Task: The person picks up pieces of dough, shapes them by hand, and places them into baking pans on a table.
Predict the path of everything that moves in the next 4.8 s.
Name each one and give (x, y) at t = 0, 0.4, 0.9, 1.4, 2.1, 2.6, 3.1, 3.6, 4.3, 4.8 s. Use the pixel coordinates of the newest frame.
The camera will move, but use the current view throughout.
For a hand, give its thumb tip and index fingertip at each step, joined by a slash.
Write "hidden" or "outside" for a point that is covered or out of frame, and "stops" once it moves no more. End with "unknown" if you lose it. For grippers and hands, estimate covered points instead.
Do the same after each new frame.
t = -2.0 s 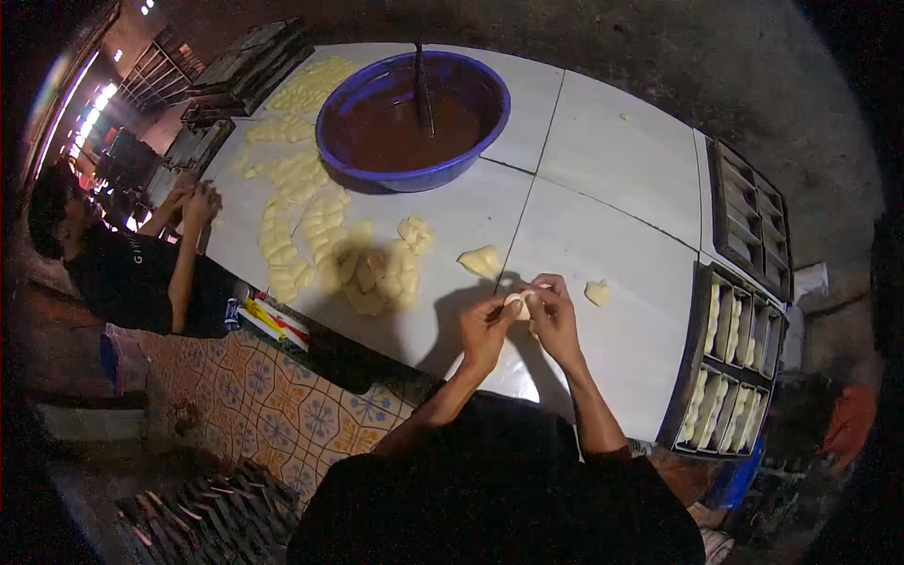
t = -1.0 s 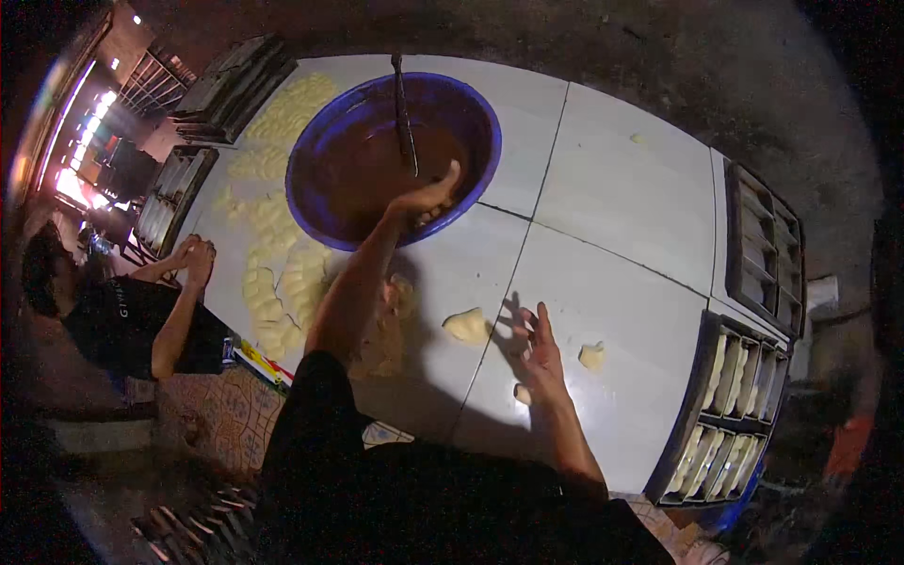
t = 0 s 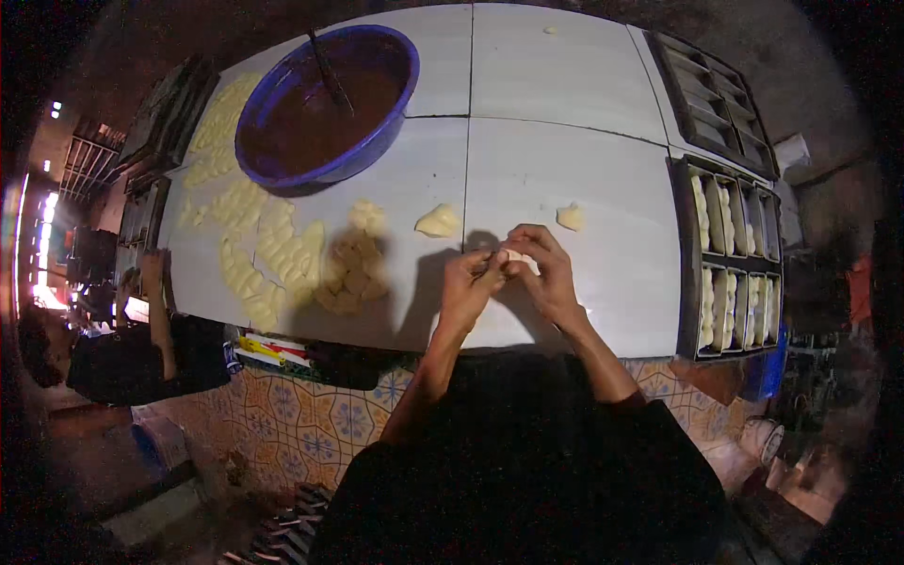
pale dough piece: (518, 260) (519, 304) (519, 269) stops
small pale dough piece: (571, 218) (571, 218) (570, 214) (501, 257) (358, 112) (397, 134) (499, 242) (519, 293) (535, 280) (546, 271)
large pale dough piece: (438, 222) (438, 222) (438, 222) (438, 222) (438, 222) (438, 222) (438, 222) (438, 222) (438, 222) (522, 233)
left hand: (508, 256)/(510, 259) (515, 295)/(506, 260) (444, 275)/(439, 260) (497, 255)/(494, 246) (356, 86)/(359, 106) (368, 102)/(400, 128) (500, 248)/(491, 222) (521, 285)/(510, 272) (445, 257)/(429, 236) (457, 240)/(428, 204)
right hand: (512, 259)/(511, 245) (517, 288)/(504, 270) (561, 213)/(558, 204) (503, 244)/(496, 230) (514, 218)/(493, 191) (494, 202)/(490, 186) (516, 256)/(511, 231) (527, 279)/(525, 258) (497, 237)/(486, 202) (522, 243)/(517, 222)

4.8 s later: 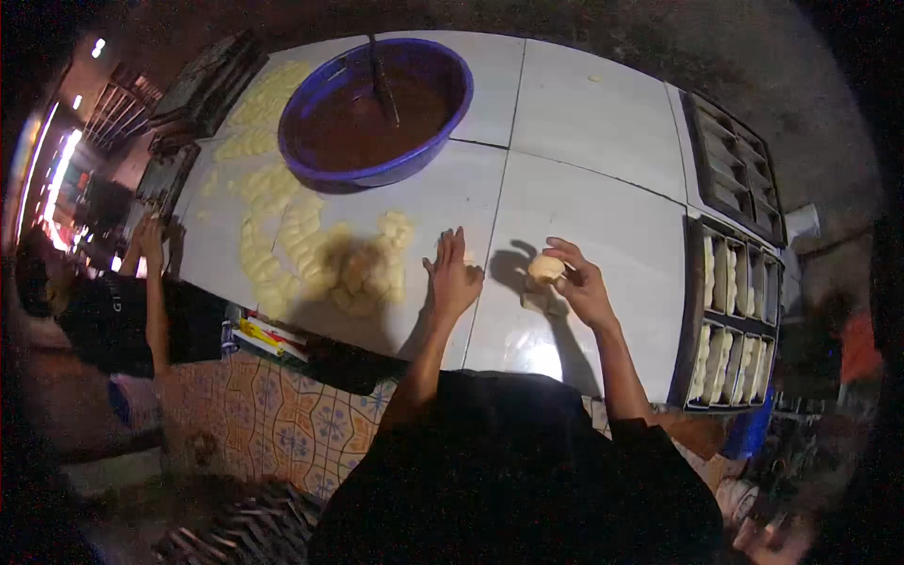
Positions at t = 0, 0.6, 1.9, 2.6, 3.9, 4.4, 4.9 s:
small dough bun: (536, 282) (536, 282) (536, 282) (536, 282) (655, 271) (750, 261) (766, 266)
pale dough piece: (534, 301) (534, 301) (534, 301) (534, 301) (653, 290) (720, 282) (764, 275)
small pale dough piece: (557, 308) (557, 308) (557, 308) (557, 308) (662, 278) (724, 274) (767, 270)
large pale dough piece: (545, 268) (532, 277) (514, 255) (542, 348) (663, 299) (724, 289) (764, 281)
left hand: (479, 266)/(458, 226) (493, 259)/(522, 256) (511, 268)/(512, 249) (540, 341)/(542, 310) (485, 280)/(472, 266) (479, 283)/(469, 275) (462, 256)/(441, 242)
right hand: (543, 278)/(542, 257) (522, 276)/(514, 242) (520, 274)/(518, 259) (541, 332)/(531, 315) (665, 276)/(651, 265) (755, 254)/(752, 254) (631, 303)/(625, 294)

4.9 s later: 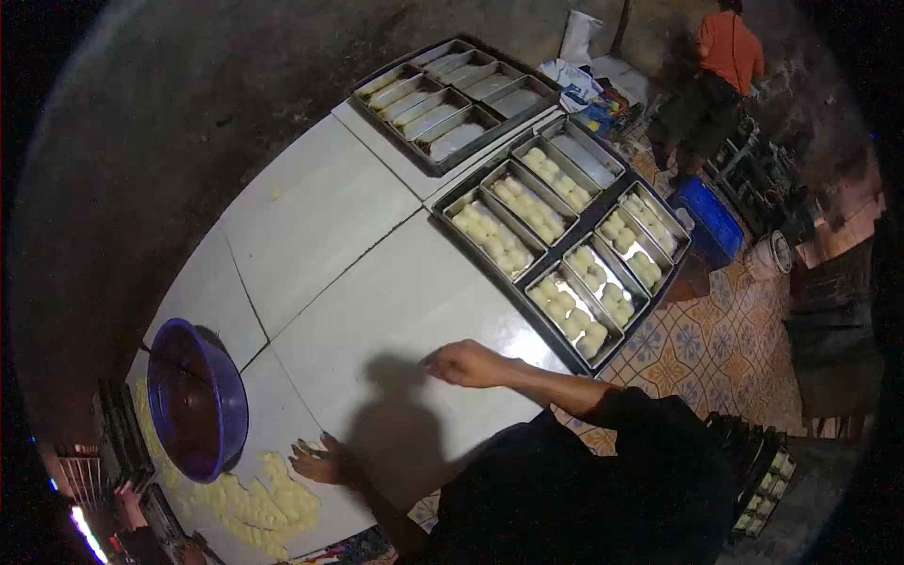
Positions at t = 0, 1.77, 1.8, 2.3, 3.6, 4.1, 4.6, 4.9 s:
torn dough piece: (304, 449) (238, 408) (238, 408) (322, 439) (377, 469) (362, 450) stops
stretchy dough piece: hidden hidden hidden (271, 461) (271, 461) (271, 461) (271, 459) (307, 422)
left hand: (324, 435)/(305, 439) (210, 370)/(231, 372) (207, 373)/(231, 375) (316, 446)/(318, 428) (373, 460)/(367, 457) (339, 486)/(331, 479) (346, 488)/(342, 483) (346, 478)/(341, 472)
right hand: (439, 365)/(430, 359) (330, 441)/(320, 399) (329, 441)/(318, 400) (342, 439)/(338, 428) (373, 461)/(365, 453) (369, 450)/(341, 436) (275, 454)/(260, 448) (311, 417)/(311, 406)

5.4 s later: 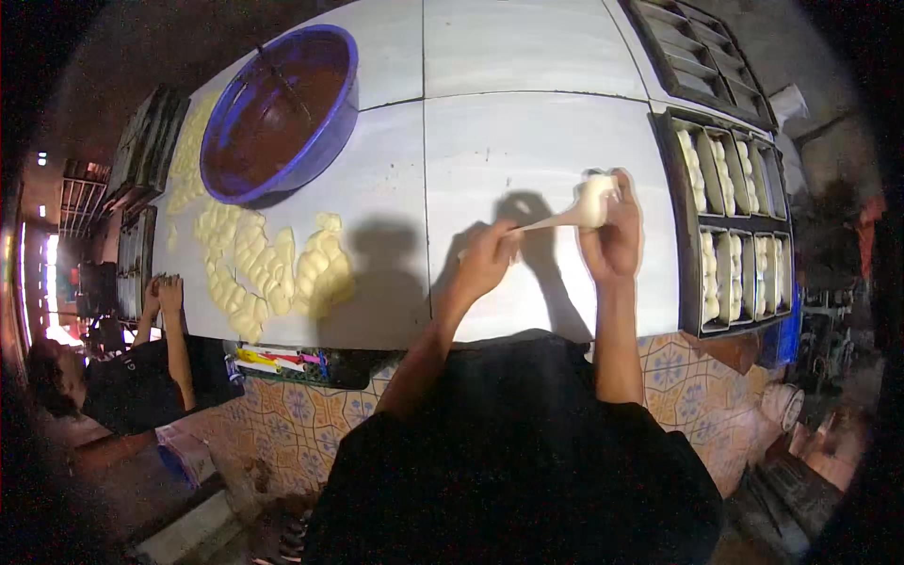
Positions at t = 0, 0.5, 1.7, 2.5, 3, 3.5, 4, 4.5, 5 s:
stretchy dough piece: (589, 205) (466, 263) (475, 260) (319, 143) (451, 217) (495, 262) (494, 300) (471, 260) (471, 260)
teardrop dough piece: hidden (597, 193) (597, 193) (597, 193) (597, 193) (597, 193) (597, 193) (597, 193) (610, 208)
left hand: (510, 237)/(509, 235) (444, 259)/(438, 214) (476, 260)/(474, 257) (321, 94)/(331, 125) (404, 195)/(433, 193) (483, 270)/(484, 261) (476, 292)/(440, 254) (457, 258)/(436, 226) (459, 256)/(448, 234)
right hand: (608, 199)/(606, 175) (531, 245)/(520, 228) (476, 242)/(460, 219) (469, 216)/(470, 180) (474, 213)/(460, 218) (508, 259)/(507, 240) (490, 288)/(477, 261) (495, 233)/(477, 191) (608, 216)/(605, 201)

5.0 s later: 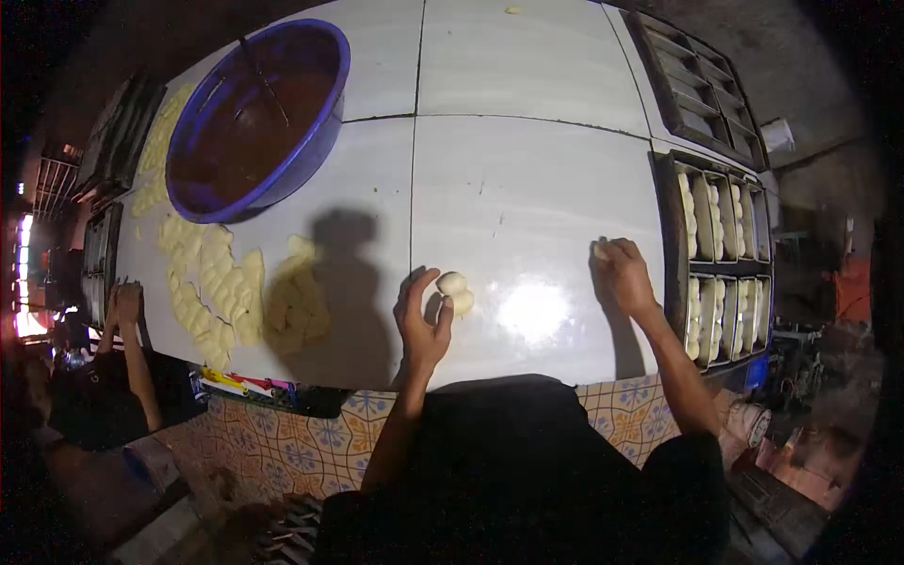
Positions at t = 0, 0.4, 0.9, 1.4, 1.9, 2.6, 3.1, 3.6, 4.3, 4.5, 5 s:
teardrop dough piece: (603, 251) (517, 297) (505, 283) (303, 164) (451, 236) (490, 306) (485, 303) (484, 284) stops
round dough piece: hidden hidden hidden hidden hidden (302, 249) (302, 249) (302, 249) (412, 296) (419, 302) (370, 185)
left hand: (444, 296)/(434, 272) (514, 310)/(508, 280) (448, 288)/(489, 269) (311, 119)/(309, 135) (413, 199)/(437, 194) (494, 309)/(495, 309) (470, 327)/(466, 299) (354, 325)/(349, 317) (403, 306)/(393, 276) (418, 304)/(414, 292) (263, 186)/(343, 153)
right hand: (601, 259)/(599, 243) (528, 289)/(528, 266) (477, 328)/(481, 232) (471, 274)/(476, 209) (469, 236)/(448, 232) (507, 321)/(497, 304) (492, 329)/(480, 283) (396, 271)/(369, 237) (412, 292)/(410, 272) (422, 279)/(416, 272) (433, 277)/(424, 204)

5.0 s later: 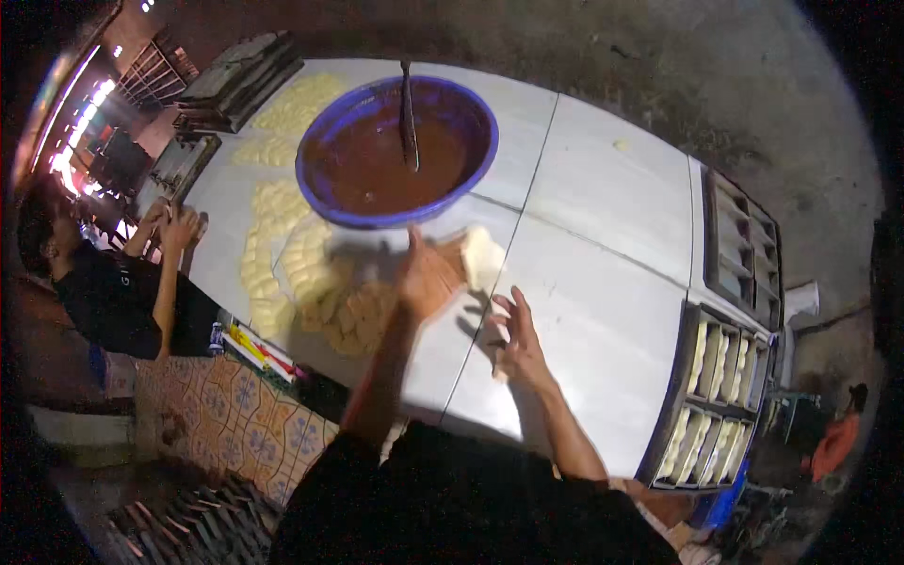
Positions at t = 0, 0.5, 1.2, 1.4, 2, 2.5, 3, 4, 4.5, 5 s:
torn dough piece: (504, 355) (504, 355) (504, 355) (504, 355) (504, 355) (504, 355) (500, 344) (749, 380) hidden hidden
stretchy dough piece: (503, 371) (503, 371) (503, 371) (503, 371) (503, 371) (503, 371) (503, 350) (748, 383) hidden hidden
teardrop dough piece: (520, 365) (520, 365) (520, 365) (520, 365) (520, 365) (527, 354) (497, 341) (741, 380) hidden hidden
round dough piece: (482, 257) (423, 204) (491, 311) (513, 346) (503, 407) (525, 372) (502, 351) (746, 386) hidden hidden
left hand: (407, 219)/(474, 225) (439, 160)/(433, 194) (498, 323)/(490, 298) (506, 343)/(507, 333) (498, 385)/(494, 344) (457, 365)/(457, 357) (446, 366)/(445, 360) (450, 345)/(438, 344) (462, 361)/(448, 354) (347, 338)/(326, 336)
right hand: (510, 343)/(513, 288) (504, 328)/(514, 296) (504, 336)/(503, 315) (526, 338)/(524, 331) (507, 393)/(500, 366) (530, 370)/(533, 336) (497, 349)/(502, 333) (754, 379)/(764, 374) (678, 361)/(681, 345) (403, 297)/(409, 274)

